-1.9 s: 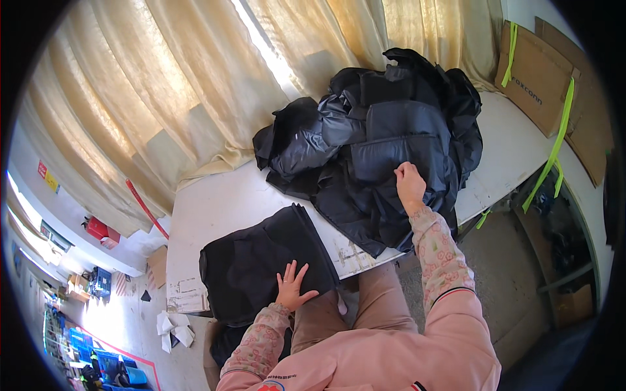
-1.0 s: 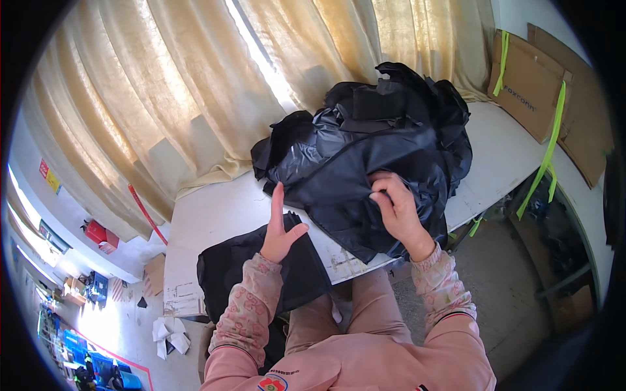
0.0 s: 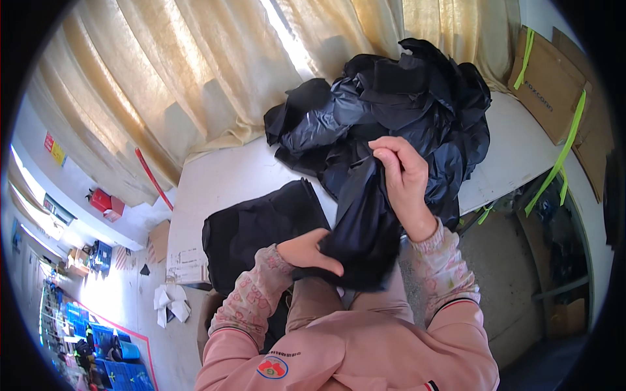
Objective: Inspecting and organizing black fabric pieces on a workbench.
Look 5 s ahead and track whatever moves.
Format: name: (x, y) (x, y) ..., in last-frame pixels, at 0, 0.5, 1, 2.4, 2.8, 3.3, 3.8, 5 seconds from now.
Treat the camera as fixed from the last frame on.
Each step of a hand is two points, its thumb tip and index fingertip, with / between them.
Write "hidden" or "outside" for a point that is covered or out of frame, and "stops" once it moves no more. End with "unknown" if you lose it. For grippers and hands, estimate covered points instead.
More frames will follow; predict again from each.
black fabric piece with mesh panel: (364, 230) (328, 247) (323, 230) (294, 250) (316, 171) (341, 173) (326, 191) (246, 225)
left hand: (340, 266)/(339, 234) (278, 245)/(308, 207) (274, 230)/(308, 210) (285, 209)/(287, 201) (331, 276)/(311, 241) (332, 233)/(330, 221) (268, 222)/(276, 209) (275, 222)/(287, 219)
right hand: (374, 154)/(374, 151) (354, 207)/(342, 182) (390, 159)/(394, 127) (351, 219)/(355, 205) (372, 117)/(372, 118) (369, 110)/(357, 113) (370, 125)/(364, 124) (147, 168)/(181, 120)

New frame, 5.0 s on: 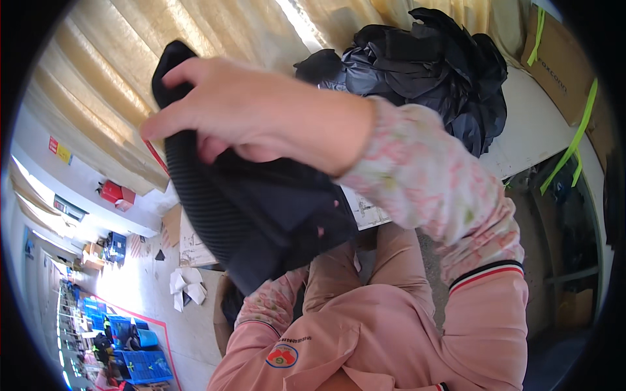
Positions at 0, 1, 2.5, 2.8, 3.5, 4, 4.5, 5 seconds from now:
black fabric piece with mesh panel: (259, 200) (277, 208) (283, 201) stops
black fabric piece with mesh panel: hidden hidden (393, 162) (414, 178) (390, 204) (386, 212) (418, 217) (382, 225)
left hand: (290, 196)/(302, 193) (303, 226)/(293, 207) (363, 214)/(365, 173) (378, 208)/(387, 188) (360, 179)/(363, 176) (373, 204)/(373, 181) (378, 233)/(389, 221) (333, 202)/(358, 190)
right hand: (145, 142)/(183, 92) (329, 198)/(335, 180) (427, 185)/(420, 174) (473, 174)/(464, 168) (435, 210)/(445, 169) (388, 218)/(382, 198) (469, 156)/(468, 154) (441, 161)/(436, 154)

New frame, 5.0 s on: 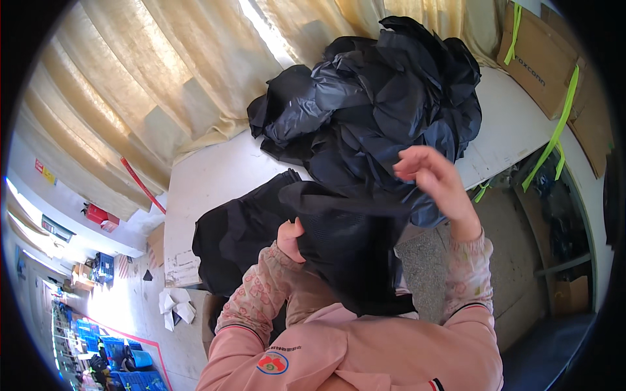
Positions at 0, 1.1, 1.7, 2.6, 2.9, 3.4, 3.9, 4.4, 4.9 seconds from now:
black fabric piece with mesh panel: (350, 242) (224, 250) (176, 265) (292, 224) (310, 214) (240, 233) (235, 190) (196, 198) (227, 188)
left hand: (299, 224)/(326, 209) (280, 199)/(287, 183) (276, 198)/(277, 194) (264, 232)/(299, 210) (226, 202)/(241, 199) (313, 223)/(323, 222) (224, 247)/(232, 243) (236, 245)/(203, 239) (261, 261)/(257, 264)
right hand: (406, 176)/(401, 169) (386, 201)/(390, 184) (388, 163)/(394, 158) (364, 184)/(371, 176) (409, 145)/(405, 143) (131, 187)/(160, 137) (149, 101)/(170, 75) (130, 122)/(160, 95) (190, 80)/(203, 76)

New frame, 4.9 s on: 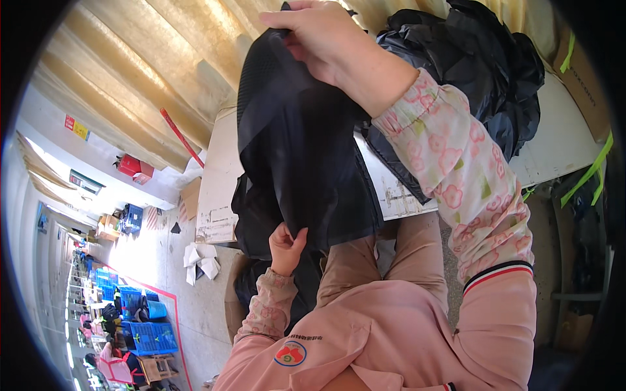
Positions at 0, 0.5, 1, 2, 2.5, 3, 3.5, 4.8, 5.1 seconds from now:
black fabric piece with mesh panel: (293, 142) (245, 185) (299, 197) (308, 186) (307, 197) stops
black fabric piece with mesh panel: hidden hidden hidden hidden (459, 117) (412, 189) (425, 221) (400, 222) (425, 221)
left hand: (306, 228)/(302, 229) (289, 206)/(317, 199) (242, 218)/(232, 214) (360, 226)/(350, 196) (358, 225)/(349, 195) (391, 193)/(383, 168) (407, 295)/(423, 288) (373, 210)/(381, 176) (387, 211)/(396, 202)
right hand: (258, 18)/(270, 18) (140, 79)/(165, 58) (350, 185)/(355, 164) (348, 163)/(354, 142) (462, 108)/(468, 105) (407, 208)/(409, 204) (441, 183)/(441, 171) (432, 211)/(428, 207) (506, 165)/(500, 153)

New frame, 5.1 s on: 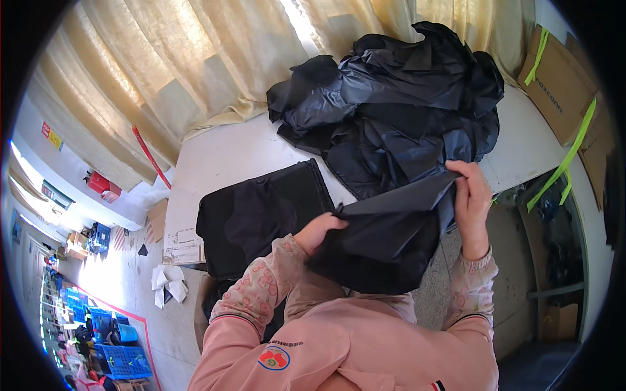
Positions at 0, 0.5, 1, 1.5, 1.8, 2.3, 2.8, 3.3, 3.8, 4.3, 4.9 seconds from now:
black fabric piece with mesh panel: (381, 235) (366, 250) (369, 232) (346, 202) (343, 208) (359, 141) (321, 195) (336, 182) (248, 191) (241, 146) (276, 147)
left hand: (345, 228)/(354, 220) (316, 246)/(350, 225) (316, 218)/(341, 199) (316, 195)/(325, 184) (299, 183)/(304, 174) (337, 263)/(345, 249) (322, 217)/(348, 211) (224, 196)/(236, 191) (315, 214)/(339, 218) (287, 253)/(271, 239) (303, 252)/(305, 254)
right hand: (458, 177)/(451, 166) (411, 179)/(408, 166) (427, 160)/(426, 143) (391, 188)/(386, 176) (382, 213)/(386, 192) (413, 111)/(407, 106) (370, 184)/(375, 177) (428, 148)/(419, 143) (144, 110)/(191, 80) (189, 65)/(214, 50) (227, 30)/(251, 20)

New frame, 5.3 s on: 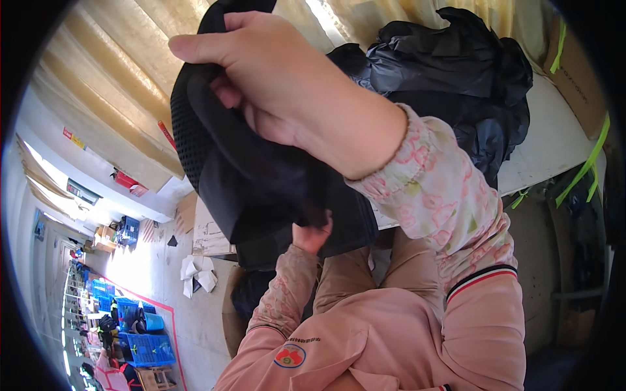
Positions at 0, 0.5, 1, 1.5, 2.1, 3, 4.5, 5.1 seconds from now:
black fabric piece with mesh panel: (249, 166) (281, 187) (289, 200) (303, 200) stops
black fabric piece with shiny lining: hidden hidden hidden hidden (421, 98) (444, 102) (429, 199) (391, 204)
left hand: (296, 205)/(312, 196) (221, 236)/(219, 231) (343, 244)/(336, 217) unknown
right hand: (179, 48)/(211, 34) (340, 168)/(342, 144) (347, 203)/(354, 181) (386, 137)/(383, 121) (443, 128)/(436, 121) (478, 81)/(478, 66) (456, 214)/(456, 196) (437, 213)/(418, 193)

